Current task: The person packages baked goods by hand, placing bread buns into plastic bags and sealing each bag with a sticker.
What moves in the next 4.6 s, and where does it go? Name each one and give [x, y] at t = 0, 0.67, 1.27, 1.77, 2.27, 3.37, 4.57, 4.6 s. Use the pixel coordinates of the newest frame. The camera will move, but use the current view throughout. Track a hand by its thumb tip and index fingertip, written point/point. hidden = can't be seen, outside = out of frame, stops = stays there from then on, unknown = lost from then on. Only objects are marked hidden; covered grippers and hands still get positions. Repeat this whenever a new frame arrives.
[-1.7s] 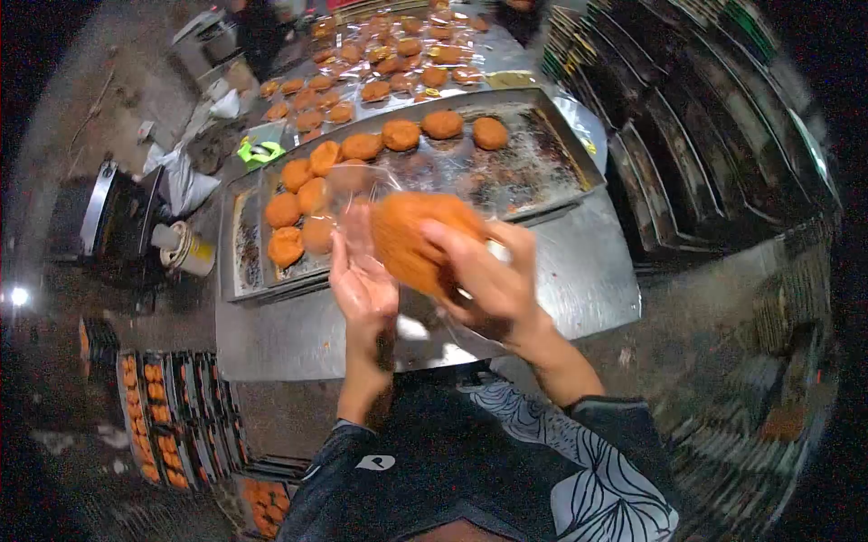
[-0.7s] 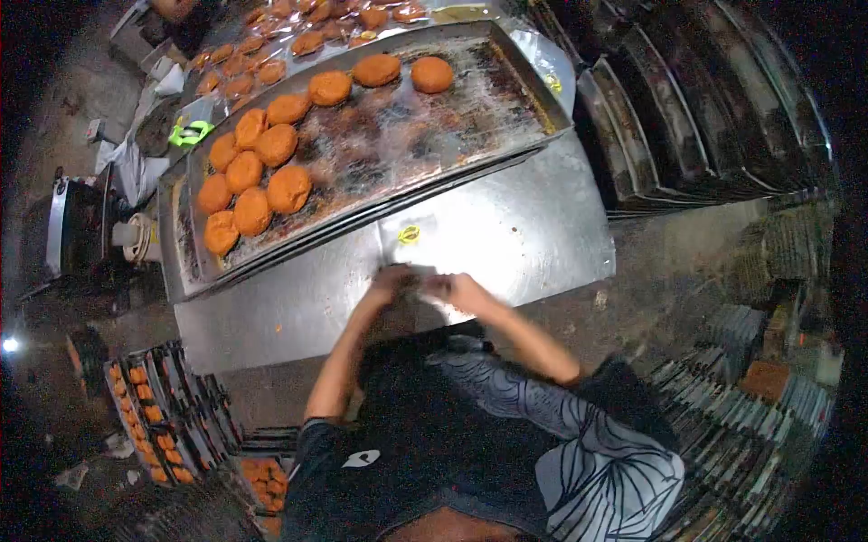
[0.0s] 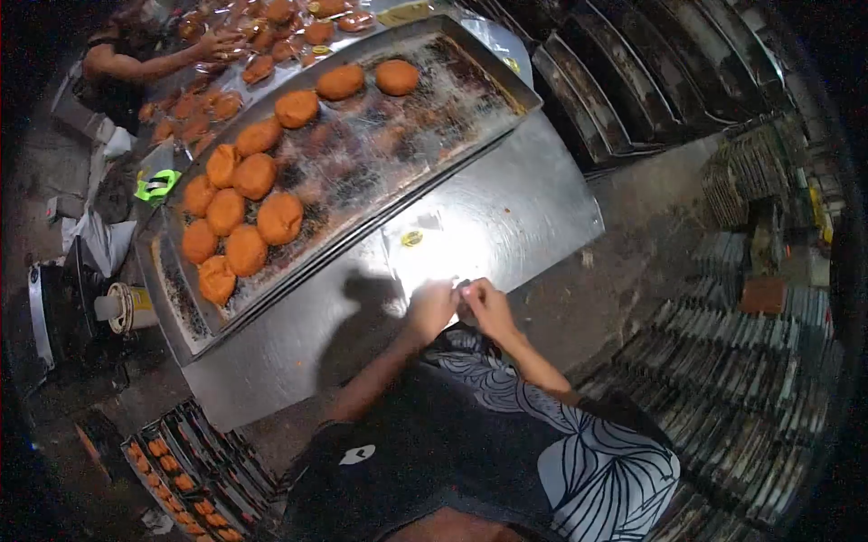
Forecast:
round orange bun: [396, 77] [396, 77] [396, 77] [352, 91] [307, 245] hidden hidden hidden
round orange bun: [199, 195] [199, 195] [199, 195] [199, 195] [199, 195] [199, 195] [212, 278] [222, 269]
clear plastic bag with yellow label: [423, 263] [422, 250] [433, 151] [228, 282] [292, 234] hidden hidden hidden
clear plastic bag with yellow label: hidden hidden hidden hidden hidden [370, 253] [177, 310] [180, 298]
left hand: [456, 289]/[452, 287] [449, 259]/[447, 256] [429, 216]/[425, 200] [222, 283]/[225, 267] [308, 270]/[326, 242] [402, 271]/[398, 266] [196, 318]/[190, 294] [205, 306]/[203, 277]
right hand: [469, 289]/[470, 292] [467, 278]/[463, 269] [493, 153]/[448, 148] [353, 106]/[354, 94] [339, 265]/[343, 203] [385, 234]/[370, 229] [247, 293]/[210, 262] [255, 295]/[219, 260]

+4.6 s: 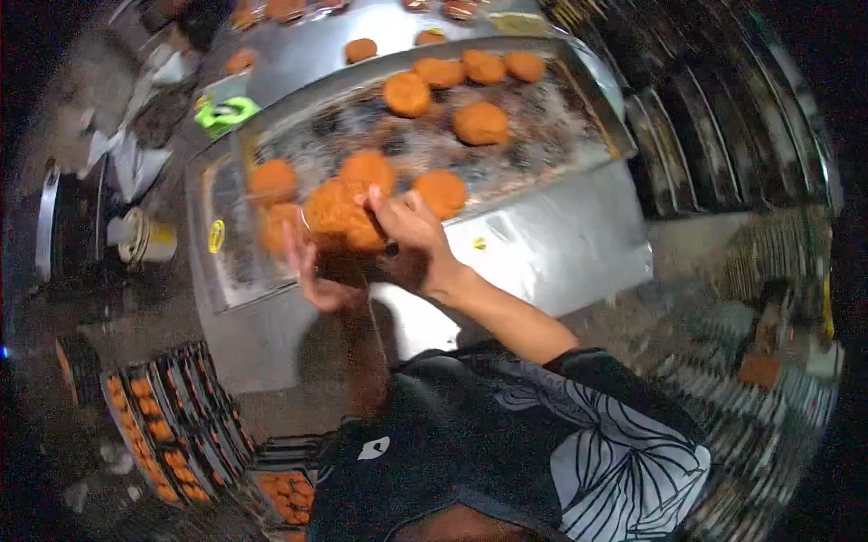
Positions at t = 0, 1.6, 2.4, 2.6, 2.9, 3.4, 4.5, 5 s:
round orange bun: [438, 194] [438, 194] [438, 194] [436, 192] [395, 277] [485, 239] hidden hidden
round orange bun: [480, 123] [480, 123] [480, 123] [480, 123] [480, 123] [480, 123] [480, 123] [420, 201]
clear plastic bag with yellow label: hidden [496, 271] [421, 260] [325, 280] [316, 259] [469, 229] hidden hidden
clear plastic bag with yellow label: hidden hidden hidden hidden hidden hidden [482, 191] [325, 215]
left hand: [294, 255]/[295, 221] [509, 288]/[507, 282] [418, 263]/[433, 259] [323, 282]/[325, 266] [334, 279]/[318, 246] [498, 287]/[506, 281] [473, 233]/[473, 219] [324, 227]/[306, 216]
right hand: [381, 257]/[366, 205] [532, 319]/[529, 306] [465, 256]/[447, 244] [417, 205]/[431, 178] [415, 280]/[407, 234] [510, 239]/[514, 215] [535, 212]/[495, 211] [435, 197]/[427, 163]

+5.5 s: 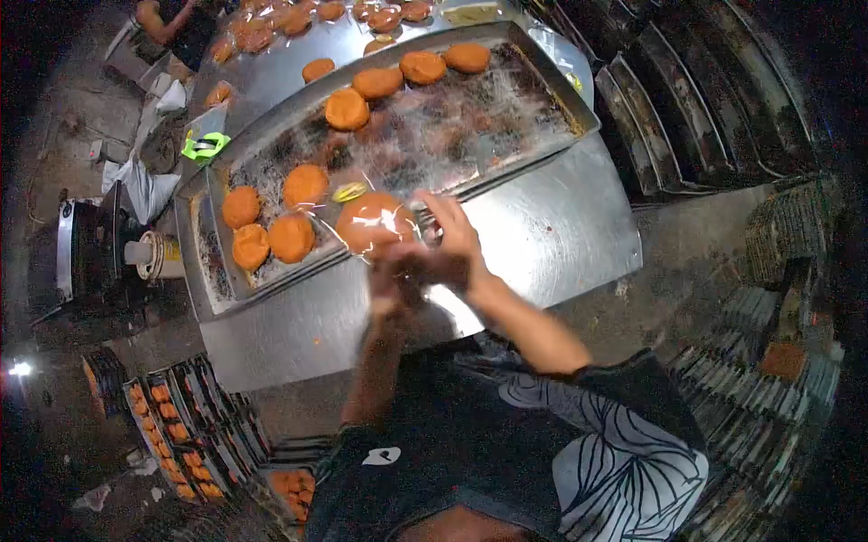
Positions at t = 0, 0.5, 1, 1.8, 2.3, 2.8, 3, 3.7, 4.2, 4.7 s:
round orange bun: [467, 57] [467, 57] [467, 57] [405, 166] [386, 238] [414, 223] [408, 256] [440, 241] hidden hidden
clear plastic bag with yellow label: hidden [424, 279] [425, 244] [270, 233] [316, 207] [367, 186] [351, 219] [444, 259] hidden hidden
clear plastic bag with yellow label: hidden hidden hidden hidden hidden hidden hidden hidden [443, 278] [399, 262]
left hand: [396, 276]/[407, 251] [433, 278]/[440, 274] [464, 271]/[462, 269] [273, 234]/[271, 220] [345, 245]/[350, 213] [390, 260]/[389, 225] [350, 233]/[378, 209] [464, 291]/[463, 279] [455, 288]/[456, 283] [441, 280]/[434, 274]
right hand: [409, 239]/[423, 192] [444, 314]/[449, 311] [464, 259]/[453, 254] [421, 185]/[410, 150] [382, 284]/[411, 229] [408, 257]/[479, 197] [416, 287]/[444, 234] [465, 235]/[471, 207] [471, 317]/[465, 304] [443, 240]/[423, 241]

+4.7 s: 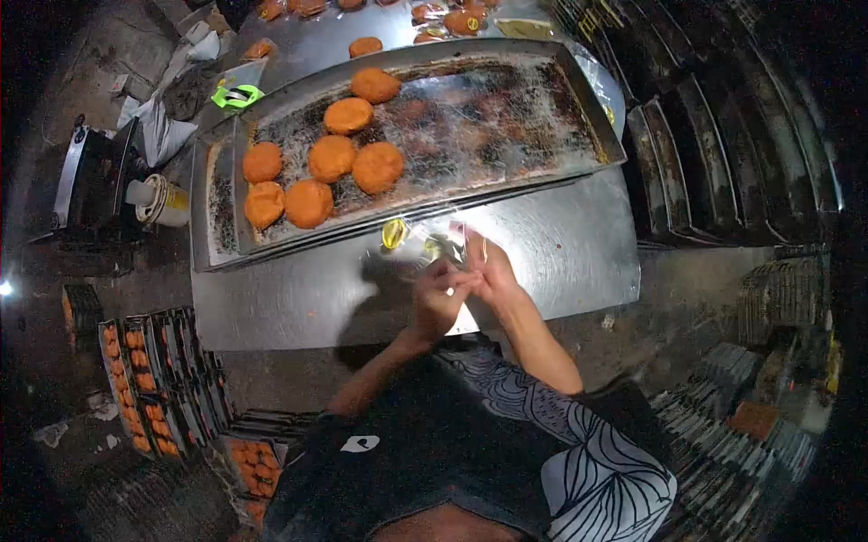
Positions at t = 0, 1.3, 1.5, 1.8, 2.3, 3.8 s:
round orange bun: [377, 167] [459, 168] hidden hidden hidden hidden
round orange bun: [308, 203] [308, 203] [308, 203] [308, 203] [308, 203] [263, 239]
clear plastic bag with yellow label: [422, 245] [460, 164] hidden hidden hidden hidden
clear plastic bag with yellow label: hidden hidden [448, 273] [468, 283] [457, 261] [220, 199]
left hand: [459, 270]/[453, 263] [462, 279]/[460, 272] [472, 282]/[469, 278] [478, 286]/[484, 283] [464, 268]/[467, 263] [232, 227]/[243, 205]
right hand: [469, 232]/[447, 230] [466, 146]/[466, 141] [471, 218]/[477, 199] [476, 320]/[477, 312] [462, 267]/[453, 258] [255, 255]/[246, 193]

